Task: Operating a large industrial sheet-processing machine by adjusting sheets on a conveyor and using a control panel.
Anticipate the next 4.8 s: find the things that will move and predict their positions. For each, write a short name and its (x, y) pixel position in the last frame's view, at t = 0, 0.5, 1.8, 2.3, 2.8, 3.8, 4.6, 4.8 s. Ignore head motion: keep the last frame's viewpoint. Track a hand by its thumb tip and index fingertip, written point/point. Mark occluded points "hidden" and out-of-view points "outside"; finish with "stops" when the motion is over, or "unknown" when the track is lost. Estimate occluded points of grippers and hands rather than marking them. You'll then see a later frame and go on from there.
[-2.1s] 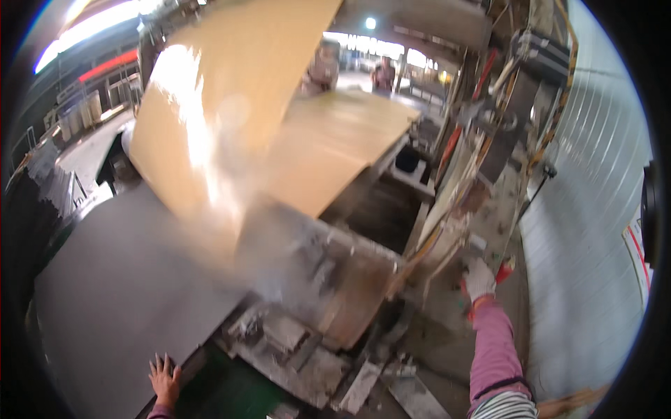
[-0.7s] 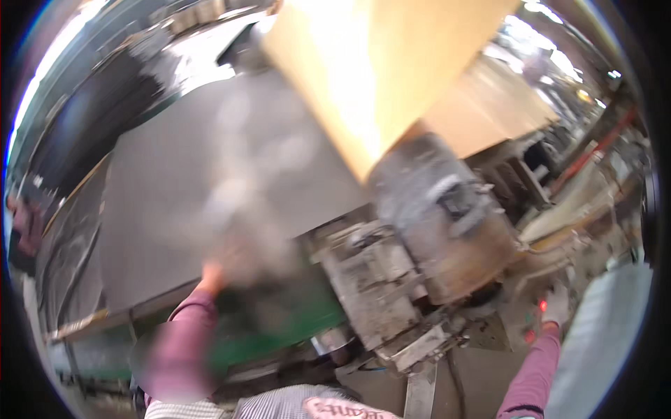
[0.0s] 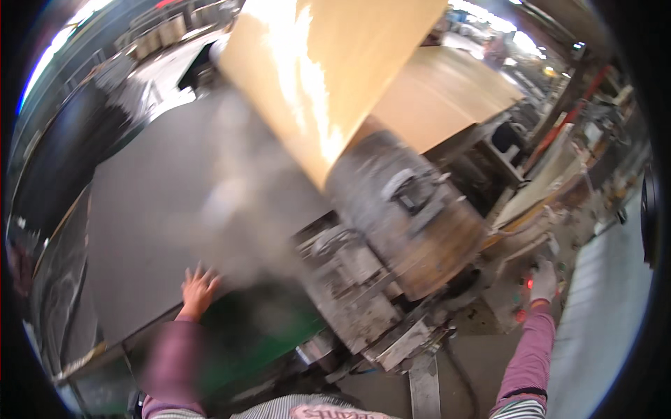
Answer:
smooth dark gray sheet: (189, 209) hidden (188, 198) (179, 212) (197, 196) (184, 201) (213, 189) (208, 193)

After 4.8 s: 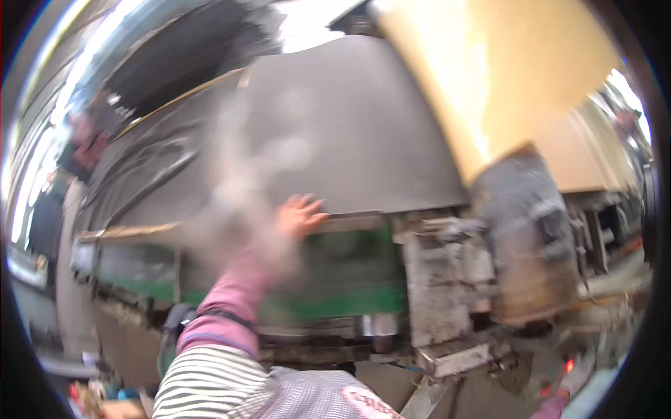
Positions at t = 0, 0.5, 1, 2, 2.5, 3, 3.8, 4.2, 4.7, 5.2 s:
wrinkled dark gray sheet with tan backing: (163, 162) (136, 171) (122, 167) (128, 163) (122, 163) (99, 187) (161, 149) (138, 193) (91, 365) (98, 250)
smooth dark gray sheet: (346, 131) (322, 125) stops
left hand: (318, 223)/(322, 213) (218, 203)/(206, 186) (192, 206)/(193, 198) (164, 226)/(161, 213) (171, 224)/(169, 209) (173, 223)/(175, 216) (180, 204)/(180, 192) (225, 211)/(227, 207) (278, 253)/(274, 232) (197, 251)/(194, 248)
right hand: (581, 355)/(591, 344) (476, 357)/(472, 355) (213, 200)/(227, 192) (230, 218)/(241, 217) (231, 203)/(247, 198) (253, 206)/(264, 197) (307, 380)/(306, 386) outside outside outside

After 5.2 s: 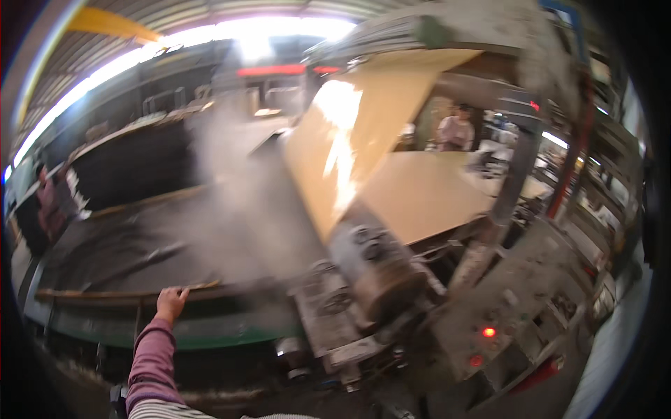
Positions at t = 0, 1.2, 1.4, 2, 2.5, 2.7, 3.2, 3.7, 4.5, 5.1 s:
wrinkled dark gray sheet with tan backing: (142, 246) (158, 241) (161, 237) (172, 249) (181, 234) (198, 232) (190, 234) (187, 241) (196, 242) (203, 237)
left hand: (188, 290)/(183, 291) (139, 297)/(141, 282) (138, 296)/(140, 282) (142, 298)/(148, 283) (177, 284)/(181, 274) (185, 284)/(187, 282) (182, 289)/(189, 282) (199, 291)/(207, 286) (206, 287)/(211, 282) (210, 286)/(217, 280)
right hand: outside (240, 272)/(254, 271) (239, 272)/(251, 273) (242, 262)/(246, 258) (290, 365)/(295, 368) (388, 386)/(390, 389) (505, 333)/(510, 327) (525, 321)/(530, 309) (519, 319)/(524, 306) (517, 317)/(522, 304)

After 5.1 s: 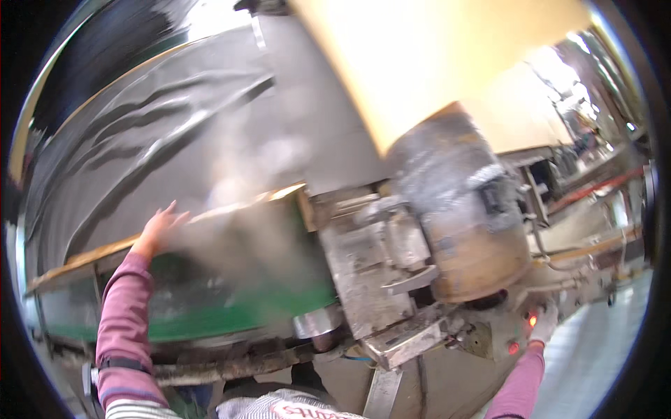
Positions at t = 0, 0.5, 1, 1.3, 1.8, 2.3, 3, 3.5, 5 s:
wrinkled dark gray sheet with tan backing: (152, 152) (152, 147) (152, 154) (152, 149) (161, 152) (157, 145) (154, 157) hidden (168, 145)
left hand: (174, 228)/(182, 215) (177, 230)/(189, 217) (182, 221)/(184, 213) (176, 221)/(175, 217) (184, 226)/(186, 215) (189, 224)/(192, 214) (211, 218)/(217, 207) unknown
right hand: (539, 308)/(546, 297) (536, 307)/(539, 296) (537, 309)/(544, 298) (541, 310)/(548, 298) (539, 308)/(546, 297) (550, 318)/(555, 312) outside outside outside

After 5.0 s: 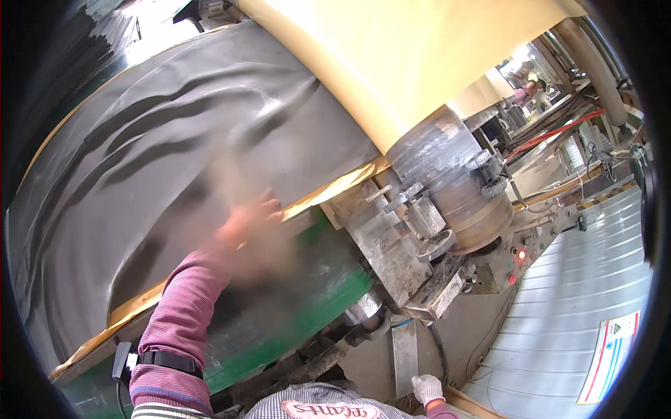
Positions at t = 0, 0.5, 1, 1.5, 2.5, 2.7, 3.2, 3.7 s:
wrinkled dark gray sheet with tan backing: (173, 173) (181, 147) (161, 163) (82, 231) (112, 199) (117, 200) (131, 193) (106, 197)
left hand: (285, 222)/(280, 207) (284, 214)/(282, 200) (302, 217)/(298, 199) (188, 277)/(183, 259) (189, 288)/(179, 262) (194, 286)/(185, 262) (199, 267)/(187, 245) (201, 272)/(188, 250)
right hand: (415, 380)/(419, 383) (413, 380)/(416, 384) (415, 383)/(418, 387) (413, 359)/(418, 364) (405, 382)/(408, 382) (406, 384)/(409, 385) (403, 385)/(408, 388) (399, 385)/(406, 387)

